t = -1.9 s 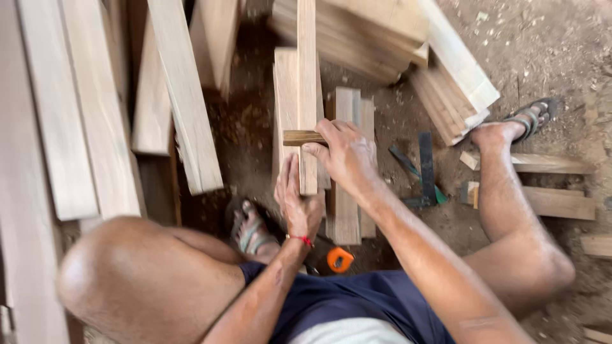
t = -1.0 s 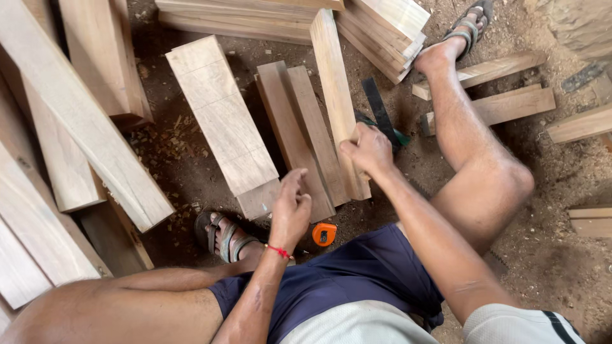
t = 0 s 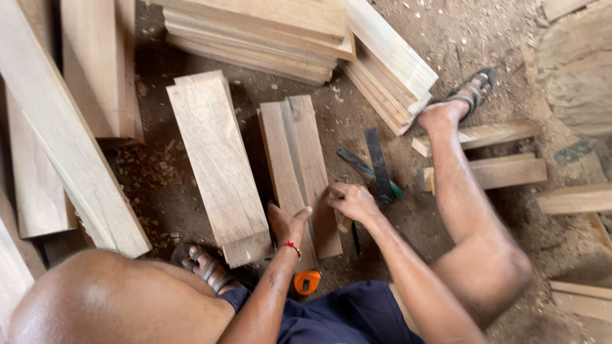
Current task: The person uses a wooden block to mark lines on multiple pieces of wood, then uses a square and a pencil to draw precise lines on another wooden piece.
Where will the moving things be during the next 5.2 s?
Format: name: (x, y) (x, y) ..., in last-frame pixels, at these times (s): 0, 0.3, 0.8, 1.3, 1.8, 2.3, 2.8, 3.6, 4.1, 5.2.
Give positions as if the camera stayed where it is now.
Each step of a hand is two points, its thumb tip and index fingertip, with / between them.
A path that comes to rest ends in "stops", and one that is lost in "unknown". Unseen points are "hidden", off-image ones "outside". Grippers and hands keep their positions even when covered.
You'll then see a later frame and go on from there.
small dark wooden marking block: (341, 212) (359, 111) (342, 67) (369, 213) (329, 250) (314, 128) (220, 89) (209, 44) (327, 153) (241, 206)
light yellowish wooden plank: (258, 10) (258, 10) outside (312, 97) (274, 189) (263, 190) (246, 179) (238, 190) (250, 177) (205, 115)
left hand: (308, 207)/(269, 202) (311, 205)/(275, 201) (315, 200)/(280, 199) (311, 166)/(288, 153) (291, 189)/(242, 151) (272, 161)/(218, 132) (257, 154)/(215, 115) (261, 151)/(217, 113) (280, 141)/(231, 109) (261, 198)/(226, 177)
right hand: (330, 197)/(332, 180) (340, 92)/(344, 64) (315, 66)/(329, 28) (347, 186)/(347, 171) (329, 237)/(317, 231) (315, 148)/(316, 129) (225, 97)/(229, 80) (216, 57)/(225, 34) (329, 151)/(332, 140) (247, 210)/(257, 192)

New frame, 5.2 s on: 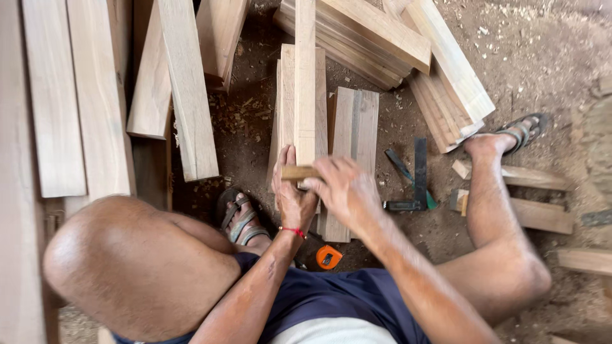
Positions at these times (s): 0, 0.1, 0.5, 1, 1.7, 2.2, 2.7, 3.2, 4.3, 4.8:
small dark wooden marking block: (301, 173) (301, 175) (302, 147) (323, 137) (391, 173) (410, 147) (363, 103) (321, 84) (363, 186) (334, 157)
light yellowish wooden plank: (305, 84) (305, 86) (304, 92) (309, 92) (324, 108) (294, 125) (312, 170) (313, 168) (311, 121) (305, 98)
left hand: (309, 181)/(288, 150) (309, 182)/(289, 152) (317, 184)/(292, 153) (324, 191)/(296, 162) (351, 205)/(339, 213) (326, 135)/(325, 117) (326, 143)/(312, 122) (320, 148)/(305, 113) (329, 92)/(301, 67) (311, 202)/(284, 162)
right hand: (306, 178)/(317, 167) (307, 181)/(318, 169) (306, 152)/(317, 145) (314, 148)/(330, 139) (371, 190)/(375, 182) (399, 160)/(411, 151) (369, 114)/(370, 106) (323, 91)/(334, 82) (360, 186)/(363, 184) (332, 169)/(343, 161)

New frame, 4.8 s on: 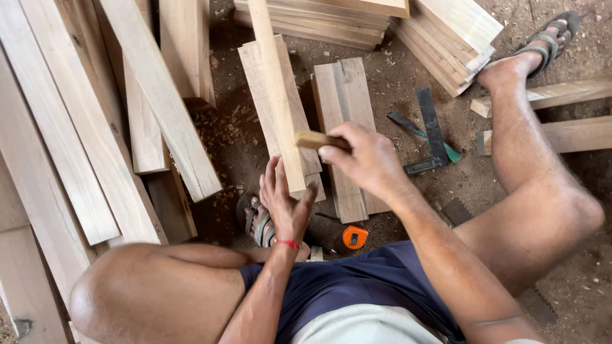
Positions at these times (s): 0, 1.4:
small dark wooden marking block: (319, 140) (284, 127)
right hand: (321, 154)/(331, 141) (278, 139)/(299, 122)

